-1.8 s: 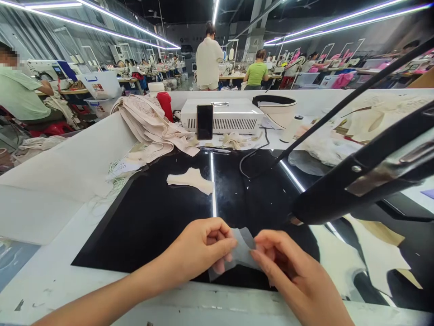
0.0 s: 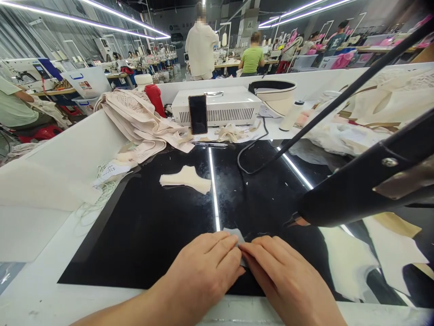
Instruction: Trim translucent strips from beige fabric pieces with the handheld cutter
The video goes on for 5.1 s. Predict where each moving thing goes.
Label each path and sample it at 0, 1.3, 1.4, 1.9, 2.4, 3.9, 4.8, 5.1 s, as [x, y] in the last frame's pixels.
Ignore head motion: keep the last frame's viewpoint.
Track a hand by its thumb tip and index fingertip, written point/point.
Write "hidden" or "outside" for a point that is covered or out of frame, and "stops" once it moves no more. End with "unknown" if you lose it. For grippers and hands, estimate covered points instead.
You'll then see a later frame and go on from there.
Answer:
translucent fabric piece: [237, 243] [251, 266] [251, 266] [250, 267] [251, 267] [252, 265] [250, 257] [238, 239]
black handheld electric cutter: [383, 179] [383, 179] [399, 161] [367, 168] [366, 166] [338, 163] outside [399, 183]
left hand: [245, 267]/[241, 254] [254, 286]/[244, 265] [252, 285]/[242, 266] [252, 286]/[240, 267] [250, 283]/[241, 264] [252, 284]/[242, 265] [247, 270]/[247, 253] [256, 279]/[255, 257]
right hand: [252, 251]/[242, 256] [392, 199]/[362, 147] [356, 164]/[347, 132] [301, 212]/[298, 168] [301, 203]/[306, 165] [271, 196]/[278, 166] [371, 234]/[359, 185] [365, 236]/[342, 196]

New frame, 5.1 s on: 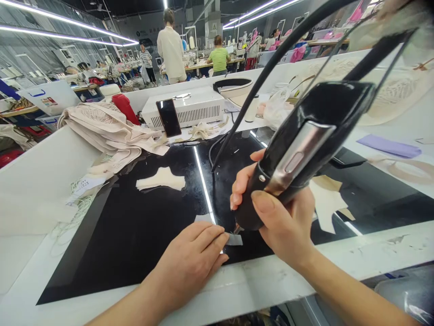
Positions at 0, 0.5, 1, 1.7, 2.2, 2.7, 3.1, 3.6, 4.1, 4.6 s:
translucent fabric piece: [214, 225] [216, 227] [216, 233] [217, 233] [217, 233] [217, 233] [219, 233] [195, 230] [200, 240] [198, 244]
black handheld electric cutter: [302, 152] [334, 147] [314, 163] [311, 162] [328, 162] [319, 157] [312, 145] [200, 171] [191, 171] [189, 180]
left hand: [230, 254]/[230, 237] [226, 254]/[231, 240] [231, 256]/[232, 240] [232, 256]/[233, 240] [230, 255]/[232, 238] [230, 255]/[232, 239] [214, 245]/[221, 228] [178, 252]/[179, 242] [184, 252]/[184, 249] [176, 264]/[185, 251]
right hand: [250, 191]/[258, 169] [272, 196]/[276, 170] [267, 205]/[271, 166] [268, 191]/[271, 163] [274, 202]/[275, 168] [267, 192]/[272, 162] [254, 191]/[267, 152] [166, 212]/[188, 174] [152, 209]/[180, 177] [152, 221]/[178, 183]

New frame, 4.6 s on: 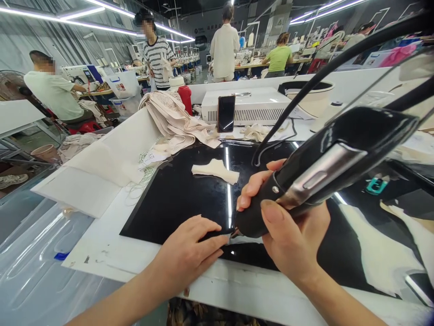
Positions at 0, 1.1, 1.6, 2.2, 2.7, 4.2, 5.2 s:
translucent fabric piece: [245, 239] [243, 239] [244, 241] [241, 241] [253, 239] [260, 236] [252, 243]
black handheld electric cutter: [319, 170] [312, 166] [313, 168] [312, 173] [348, 160] [352, 158] [365, 177]
left hand: [220, 248]/[229, 240] [224, 237]/[221, 237] [224, 243]/[226, 235] [210, 232]/[221, 230] [216, 240]/[230, 245] [244, 266]/[259, 223] [245, 270]/[263, 222]
right hand: [260, 199]/[273, 173] [257, 200]/[267, 170] [257, 200]/[267, 171] [256, 199]/[268, 171] [282, 182]/[293, 159] [287, 180]/[301, 159] [296, 206]/[302, 173]

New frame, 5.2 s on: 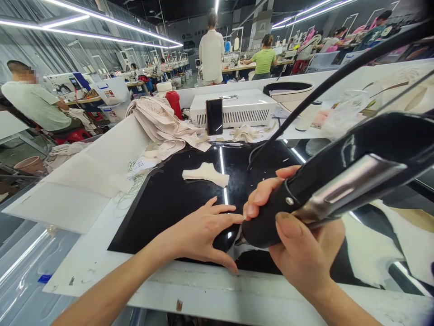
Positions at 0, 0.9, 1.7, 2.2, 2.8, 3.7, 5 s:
translucent fabric piece: [245, 246] [245, 229] [233, 229] [234, 234] [234, 235] [235, 233] [247, 230]
black handheld electric cutter: [336, 179] [358, 165] [343, 159] [338, 167] [342, 188] [352, 199] [345, 175]
left hand: [240, 276]/[255, 224] [236, 261]/[238, 240] [247, 276]/[248, 227] [245, 277]/[252, 225] [247, 275]/[251, 227] [245, 275]/[251, 226] [242, 240]/[246, 232]
right hand: [276, 211]/[282, 176] [287, 192]/[295, 165] [283, 186]/[297, 161] [279, 191]/[290, 167] [288, 208]/[297, 176] [291, 222]/[297, 188] [285, 201]/[299, 173]

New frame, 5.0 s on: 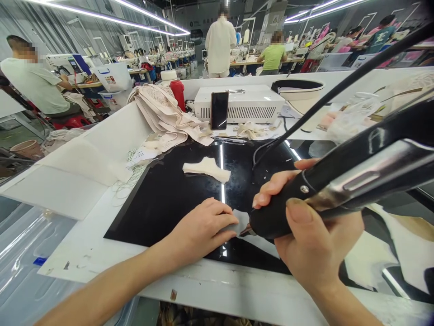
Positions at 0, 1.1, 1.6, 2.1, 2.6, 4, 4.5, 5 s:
translucent fabric piece: [242, 225] [240, 224] [238, 228] [237, 229] [238, 229] [233, 228] [231, 228] [232, 222]
black handheld electric cutter: hidden [359, 172] hidden [401, 165] [425, 166] outside [406, 172] outside
left hand: [236, 234]/[240, 227] [233, 255]/[244, 234] [235, 259]/[240, 238] [239, 262]/[250, 231] [235, 260]/[249, 232] [224, 224]/[233, 210] [222, 218]/[228, 209] [223, 215]/[223, 218]
right hand: [284, 197]/[301, 170] [286, 194]/[302, 170] [289, 206]/[299, 176] [313, 182]/[332, 162] [323, 179]/[345, 161] [337, 178]/[352, 162] [306, 179]/[325, 174] [375, 201]/outside

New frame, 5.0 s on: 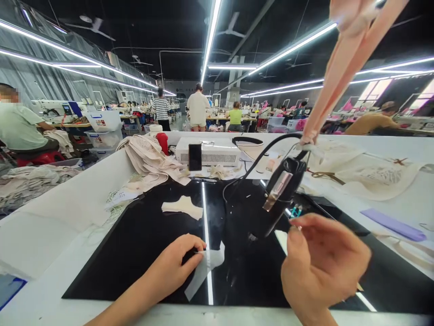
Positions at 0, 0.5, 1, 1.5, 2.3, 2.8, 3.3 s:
translucent fabric piece: [209, 261] [196, 244] [187, 198] [189, 207] [183, 204] stops
left hand: [201, 255]/[201, 259] [198, 233]/[195, 237] [186, 192]/[185, 182] [190, 201]/[188, 194] [206, 228]/[208, 225] [267, 292]/[273, 293] [276, 293]/[278, 282]
right hand: [285, 227]/[303, 217] [206, 232]/[204, 231] [193, 196]/[194, 196] [193, 207]/[196, 202] [268, 278]/[261, 280] [296, 280]/[290, 288] [302, 279]/[293, 288]

